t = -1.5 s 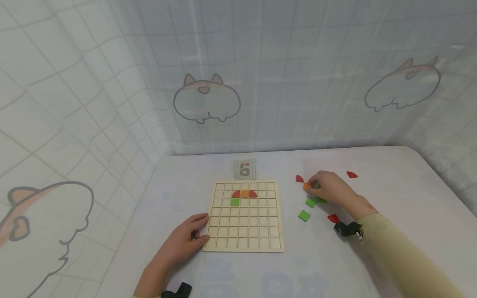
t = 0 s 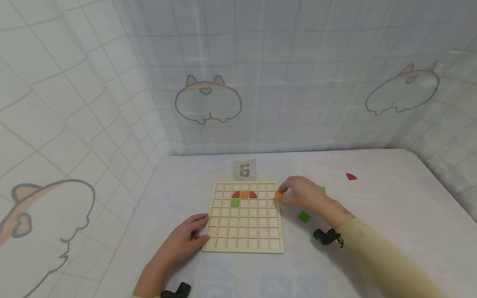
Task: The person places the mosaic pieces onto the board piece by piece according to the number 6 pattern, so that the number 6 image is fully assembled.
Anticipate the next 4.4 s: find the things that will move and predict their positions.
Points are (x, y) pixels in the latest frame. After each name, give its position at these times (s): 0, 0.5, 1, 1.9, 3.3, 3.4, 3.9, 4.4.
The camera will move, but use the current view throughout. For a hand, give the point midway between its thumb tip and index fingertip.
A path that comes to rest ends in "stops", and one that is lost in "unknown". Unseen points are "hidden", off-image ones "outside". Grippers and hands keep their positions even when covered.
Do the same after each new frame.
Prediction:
orange square tile: (279, 195) (263, 198) (247, 202) (234, 212) stops
right hand: (275, 198) (257, 202) (241, 206) (230, 218) (246, 210) (249, 209) (268, 208) (285, 211)

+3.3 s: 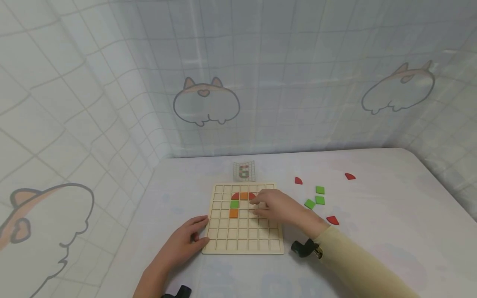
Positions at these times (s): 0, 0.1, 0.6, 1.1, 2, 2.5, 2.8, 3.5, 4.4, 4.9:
green square tile: hidden hidden hidden hidden (304, 217) (304, 217) (303, 215) (291, 210) (268, 206) (257, 208)
right hand: (245, 211) (249, 210) (268, 208) (284, 211) (296, 221) (297, 222) (296, 220) (285, 215) (261, 210) (250, 212)

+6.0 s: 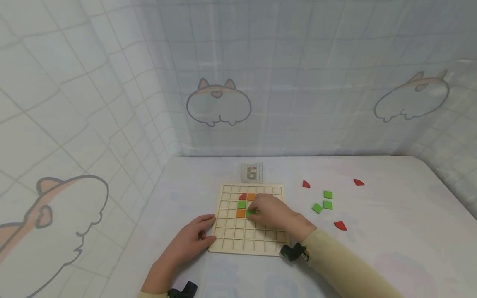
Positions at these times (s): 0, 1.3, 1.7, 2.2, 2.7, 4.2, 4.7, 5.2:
red quarter-circle tile: (306, 185) (306, 185) (306, 185) (306, 184) (306, 184) (304, 188) (299, 194) (291, 199)
right hand: (242, 218) (255, 211) (272, 198) (289, 189) (298, 186) (296, 191) (291, 196) (282, 203)

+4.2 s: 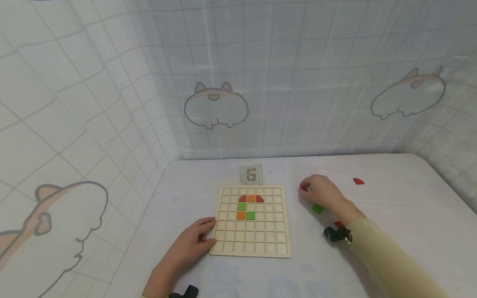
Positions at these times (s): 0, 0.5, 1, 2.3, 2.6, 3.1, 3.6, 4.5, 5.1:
red quarter-circle tile: (303, 189) (298, 195) (290, 200) (262, 210) (262, 212) (260, 214) stops
right hand: (295, 192) (291, 197) (282, 203) (254, 217) (252, 218) (250, 219) (249, 220) (266, 218) (282, 215)

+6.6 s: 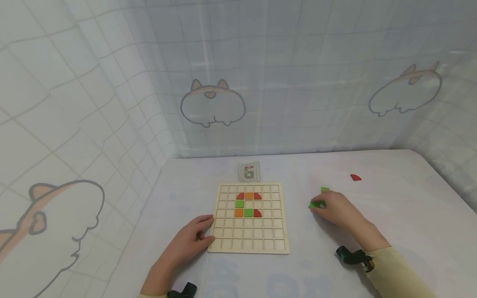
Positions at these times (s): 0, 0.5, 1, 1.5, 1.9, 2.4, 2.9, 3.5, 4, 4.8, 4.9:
green square tile: (314, 204) (310, 210) (308, 211) (303, 210) (290, 213) (278, 216) (267, 219) (260, 221) stops
right hand: (306, 210) (304, 214) (304, 216) (300, 214) (286, 216) (273, 221) (261, 223) (253, 225) (250, 227) stops

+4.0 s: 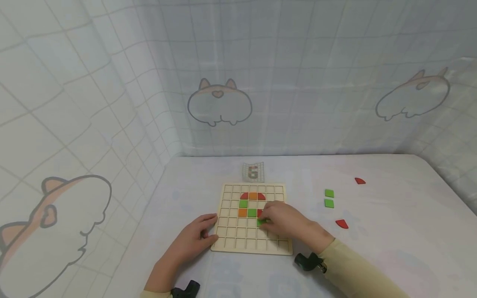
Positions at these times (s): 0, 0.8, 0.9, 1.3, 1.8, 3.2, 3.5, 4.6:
right hand: (254, 227) (254, 230) (256, 230) (275, 227) (297, 221) (331, 225) (333, 227) (330, 229)

